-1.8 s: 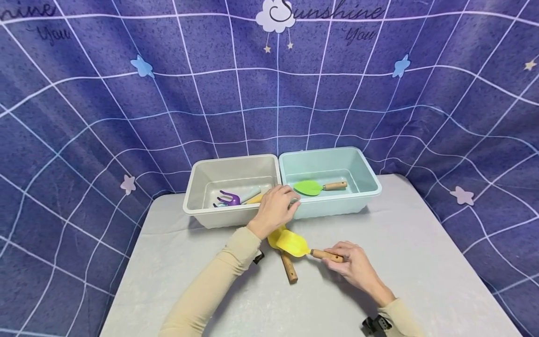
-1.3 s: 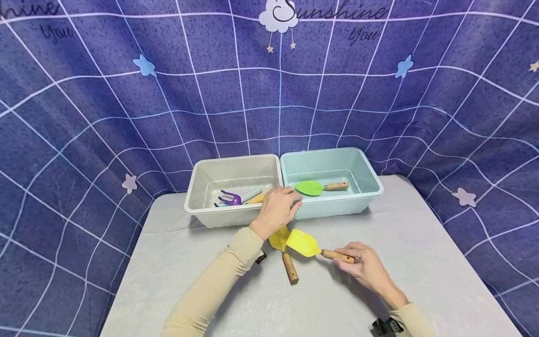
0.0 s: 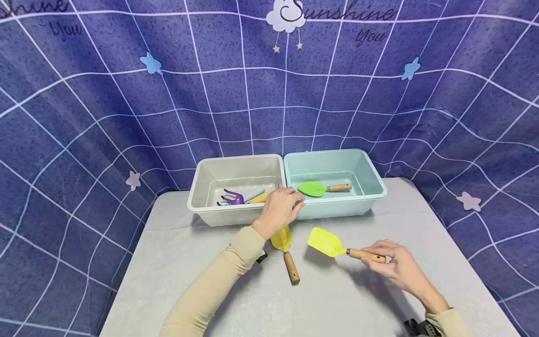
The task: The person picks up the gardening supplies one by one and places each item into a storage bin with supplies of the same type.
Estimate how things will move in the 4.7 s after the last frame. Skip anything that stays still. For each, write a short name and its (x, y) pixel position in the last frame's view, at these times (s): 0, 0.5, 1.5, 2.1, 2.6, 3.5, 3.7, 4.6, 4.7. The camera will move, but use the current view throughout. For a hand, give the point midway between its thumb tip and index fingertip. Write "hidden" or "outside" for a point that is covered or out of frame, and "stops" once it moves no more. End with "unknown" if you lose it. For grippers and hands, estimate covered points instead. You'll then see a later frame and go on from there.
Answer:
yellow shovel with wooden handle: (343, 250) (349, 247) (356, 239) (359, 234) (360, 225) (359, 210) (358, 207) (354, 198) (354, 197)
right hand: (357, 257) (364, 253) (373, 246) (375, 241) (377, 232) (376, 216) (375, 213) (370, 204) (370, 201)

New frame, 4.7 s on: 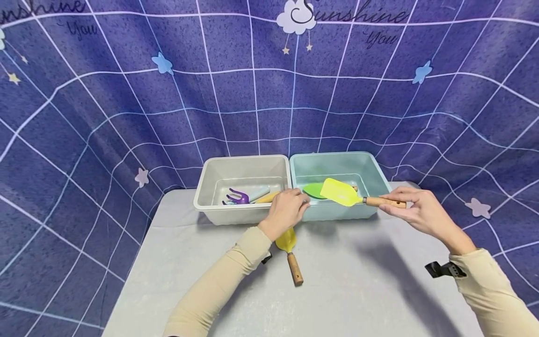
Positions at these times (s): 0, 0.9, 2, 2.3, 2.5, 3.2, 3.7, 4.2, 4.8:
yellow shovel with wooden handle: (360, 199) (354, 187) (349, 177) (346, 177) (345, 177) (340, 177) (340, 176) (339, 178) (337, 182)
right hand: (376, 204) (369, 191) (361, 179) (359, 178) (357, 179) (350, 177) (350, 177) (349, 179) (347, 182)

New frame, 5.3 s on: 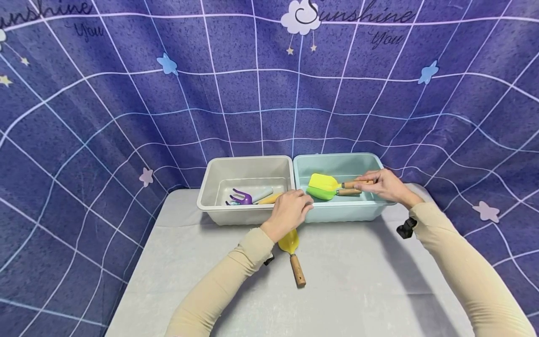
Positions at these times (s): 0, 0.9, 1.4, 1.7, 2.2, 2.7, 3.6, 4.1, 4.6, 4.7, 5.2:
yellow shovel with wooden handle: (339, 185) (326, 198) stops
right hand: (349, 185) (351, 179) (353, 179) (354, 180) (355, 185) (357, 187) (360, 193) (360, 200) (355, 207) (354, 209) (347, 215)

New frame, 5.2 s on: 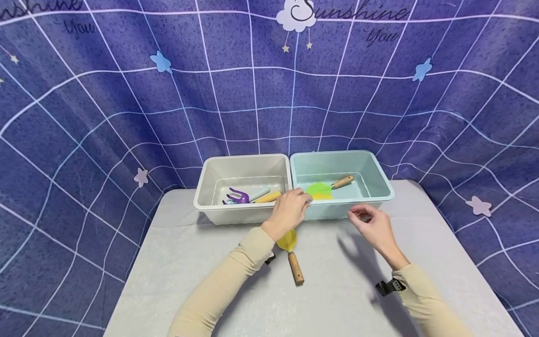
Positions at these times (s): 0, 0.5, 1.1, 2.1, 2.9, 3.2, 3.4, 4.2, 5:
right hand: (344, 212) (339, 218) (333, 227) (313, 241) (297, 253) (292, 256) (290, 256) (287, 262) (293, 254)

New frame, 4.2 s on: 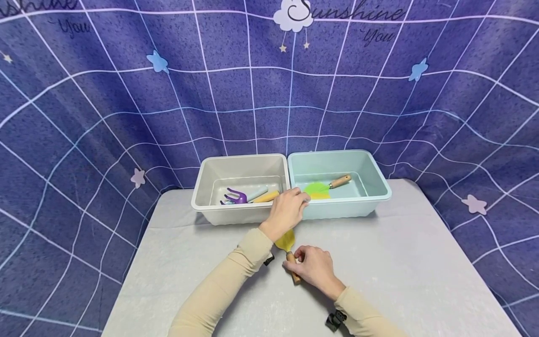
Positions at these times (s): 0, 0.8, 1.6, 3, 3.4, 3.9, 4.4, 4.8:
yellow shovel with wooden handle: (289, 252) (291, 250) (296, 253) (307, 250) (312, 250) (317, 249) (322, 248) (326, 246)
right hand: (285, 262) (291, 254) (296, 255) (309, 253) (313, 253) (320, 253) (324, 251) (329, 249)

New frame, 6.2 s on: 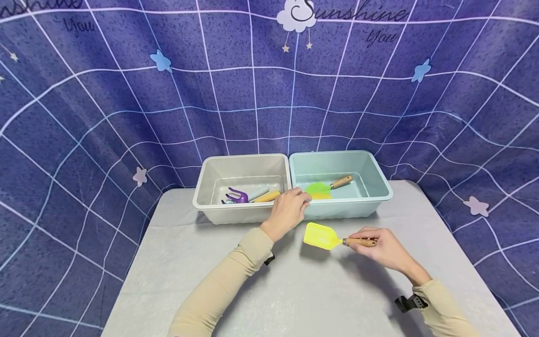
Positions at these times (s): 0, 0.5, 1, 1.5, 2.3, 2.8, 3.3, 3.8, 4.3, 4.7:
yellow shovel with wooden handle: (340, 241) (344, 238) (347, 235) (351, 231) (358, 220) (358, 216) (360, 208) (361, 203) (358, 196) (356, 191)
right hand: (342, 243) (346, 240) (351, 237) (354, 233) (361, 223) (362, 218) (364, 210) (365, 205) (363, 199) (361, 193)

